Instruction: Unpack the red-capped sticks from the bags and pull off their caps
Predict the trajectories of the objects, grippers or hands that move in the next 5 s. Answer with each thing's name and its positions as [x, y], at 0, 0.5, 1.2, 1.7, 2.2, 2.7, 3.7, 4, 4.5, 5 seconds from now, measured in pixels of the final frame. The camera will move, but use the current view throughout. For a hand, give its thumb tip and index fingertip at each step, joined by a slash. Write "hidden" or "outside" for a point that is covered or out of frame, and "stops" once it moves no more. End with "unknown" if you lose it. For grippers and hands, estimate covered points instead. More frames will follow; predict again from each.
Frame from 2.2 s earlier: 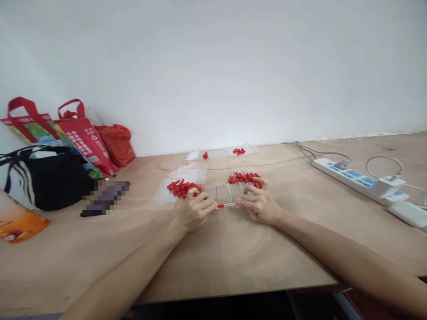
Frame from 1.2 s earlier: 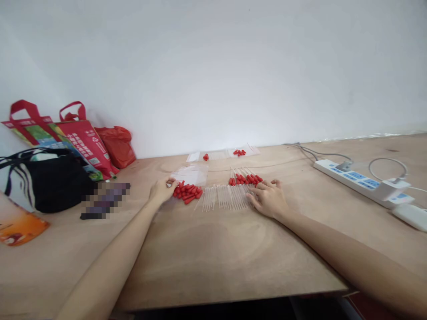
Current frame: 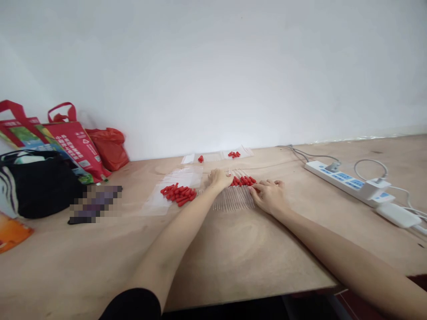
red cap: hidden [211, 208] [217, 211] [194, 195] [175, 183] hidden hidden hidden hidden hidden
thin clear stick: hidden [223, 203] [225, 211] [240, 187] hidden hidden hidden hidden hidden hidden
red cap: hidden hidden hidden hidden hidden hidden [210, 197] [214, 205] [214, 215] [192, 193]
thin clear stick: hidden hidden hidden hidden hidden hidden [223, 192] [225, 205] [224, 213] [238, 190]
left hand: [232, 177]/[228, 181] [207, 209]/[207, 209] [217, 211]/[217, 212] [190, 198]/[195, 195] [177, 186]/[174, 181] [189, 176]/[188, 176] [212, 197]/[209, 199] [214, 207]/[212, 207] [214, 214]/[212, 215] [190, 194]/[195, 192]
right hand: [251, 187]/[251, 191] [232, 207]/[227, 196] [231, 210]/[224, 210] [247, 191]/[242, 189] [245, 196]/[243, 194] [237, 198]/[241, 189] [237, 198]/[236, 183] [230, 205]/[224, 202] [230, 212]/[227, 214] [242, 194]/[238, 194]

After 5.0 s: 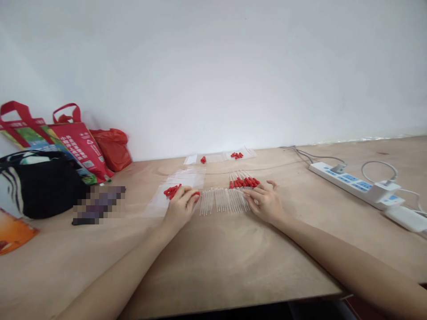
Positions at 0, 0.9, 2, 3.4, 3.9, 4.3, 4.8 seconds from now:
red cap: hidden hidden [215, 185] [222, 214] [192, 190] [170, 183] hidden
thin clear stick: hidden hidden [227, 179] [231, 213] [245, 186] hidden hidden
left hand: [195, 196]/[200, 194] [191, 186]/[189, 186] [215, 188]/[215, 188] [220, 213]/[219, 217] [188, 192]/[192, 190] [174, 185]/[172, 180] [180, 181]/[178, 177]
right hand: [247, 196]/[243, 195] [236, 197]/[239, 193] [243, 194]/[243, 181] [240, 209]/[231, 213] [254, 188]/[249, 187] [251, 193]/[247, 192] [241, 198]/[243, 194]

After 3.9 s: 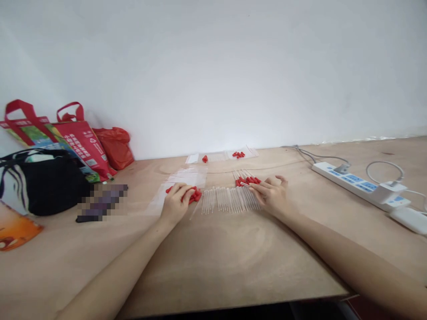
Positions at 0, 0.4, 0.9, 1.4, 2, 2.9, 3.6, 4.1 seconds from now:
red cap: [193, 188] [172, 182] hidden hidden hidden hidden hidden hidden
red cap: hidden hidden hidden hidden hidden [222, 213] [184, 186] [181, 178]
thin clear stick: hidden hidden hidden hidden hidden [230, 212] [241, 191] hidden
left hand: [190, 191]/[194, 189] [175, 184]/[173, 179] [182, 179]/[179, 176] [246, 177]/[236, 180] [232, 184]/[228, 187] [220, 212]/[221, 213] [182, 188]/[186, 183] [186, 179]/[184, 176]
right hand: [255, 188]/[250, 186] [253, 193]/[248, 191] [242, 197]/[245, 193] [263, 179]/[261, 186] [255, 184]/[255, 179] [235, 211]/[229, 212] [246, 195]/[240, 191] [237, 194]/[237, 196]

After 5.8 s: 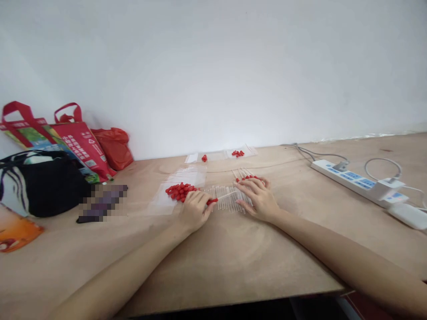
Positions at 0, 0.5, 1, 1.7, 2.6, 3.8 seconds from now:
red cap: [212, 201] [218, 208] hidden hidden hidden hidden
thin clear stick: [225, 196] [226, 207] [252, 190] hidden hidden hidden
left hand: [214, 203]/[212, 204] [218, 209]/[220, 206] [196, 205]/[201, 207] [203, 180]/[198, 181] [229, 169]/[226, 172] [219, 211]/[217, 214]
right hand: [238, 201]/[235, 186] [231, 207]/[228, 206] [252, 193]/[249, 195] [247, 191]/[244, 191] [251, 188]/[249, 187] [238, 208]/[234, 209]

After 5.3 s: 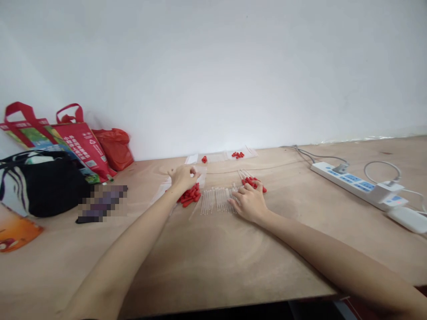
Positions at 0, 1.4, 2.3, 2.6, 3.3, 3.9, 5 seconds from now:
red cap: hidden [246, 177] [227, 211] [227, 213] [262, 178] [266, 187] hidden
thin clear stick: hidden hidden [220, 211] [220, 214] [207, 189] hidden hidden
left hand: [200, 174]/[195, 177] [211, 208]/[212, 199] [216, 210]/[215, 214] [216, 212]/[216, 216] [200, 199]/[208, 189] [215, 206]/[214, 199] [208, 199]/[209, 200]
right hand: [230, 199]/[236, 200] [245, 179]/[246, 180] [234, 209]/[232, 211] [236, 211]/[232, 213] [264, 183]/[261, 179] [268, 186]/[269, 190] [253, 177]/[256, 181]

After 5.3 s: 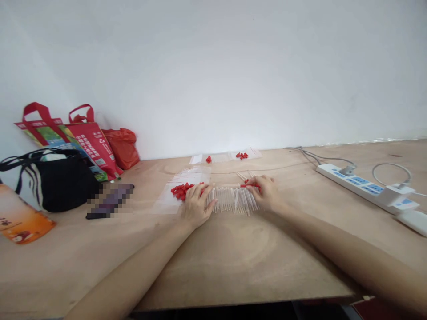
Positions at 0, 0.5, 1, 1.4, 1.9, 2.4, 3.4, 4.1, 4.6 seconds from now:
red cap: [246, 185] [236, 208] [239, 211] [271, 177] [272, 187] hidden hidden hidden hidden
thin clear stick: [234, 188] [226, 208] [224, 210] [207, 189] hidden hidden hidden hidden hidden
red cap: hidden hidden hidden hidden hidden hidden [236, 206] [251, 199] [268, 171]
thin clear stick: hidden hidden hidden hidden hidden hidden [226, 206] [210, 203] [214, 187]
left hand: [215, 199]/[215, 186] [222, 208]/[223, 208] [212, 206]/[214, 211] [202, 198]/[208, 190] [217, 200]/[216, 196] [209, 194]/[212, 196] [224, 208]/[227, 207] [208, 204]/[210, 207] [212, 192]/[218, 187]
right hand: [248, 187]/[247, 187] [232, 211]/[233, 208] [243, 211]/[243, 215] [270, 181]/[266, 178] [273, 184]/[274, 187] [262, 179]/[265, 183] [238, 208]/[237, 205] [250, 201]/[248, 203] [267, 174]/[268, 171]

